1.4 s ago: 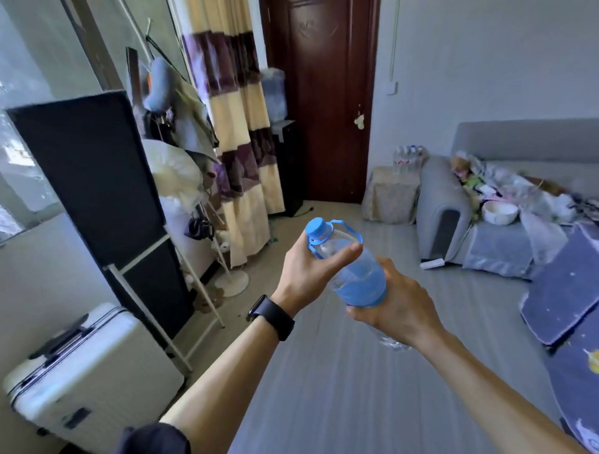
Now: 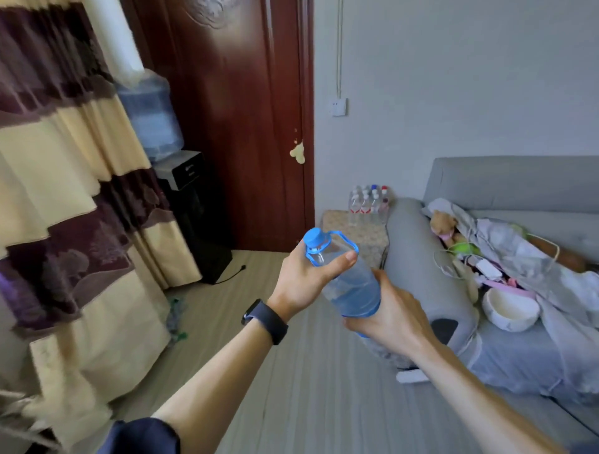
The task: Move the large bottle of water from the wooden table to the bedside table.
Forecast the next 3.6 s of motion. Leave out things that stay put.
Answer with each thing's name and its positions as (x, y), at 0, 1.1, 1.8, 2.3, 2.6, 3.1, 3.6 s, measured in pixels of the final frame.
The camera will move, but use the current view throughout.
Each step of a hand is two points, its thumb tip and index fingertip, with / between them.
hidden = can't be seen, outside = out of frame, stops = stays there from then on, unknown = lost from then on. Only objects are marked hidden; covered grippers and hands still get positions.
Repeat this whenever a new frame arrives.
large clear water bottle with blue cap and handle: (352, 288) (346, 164) (340, 176) (339, 183) (340, 182) stops
left hand: (354, 253)/(342, 250) (343, 147)/(339, 155) (342, 167)/(336, 168) (343, 179)/(336, 180) (345, 179)/(337, 180) (349, 183)/(337, 185) (349, 184)/(341, 183)
right hand: (344, 321)/(358, 281) (344, 172)/(349, 167) (337, 183)/(340, 181) (351, 189)/(353, 188) stops

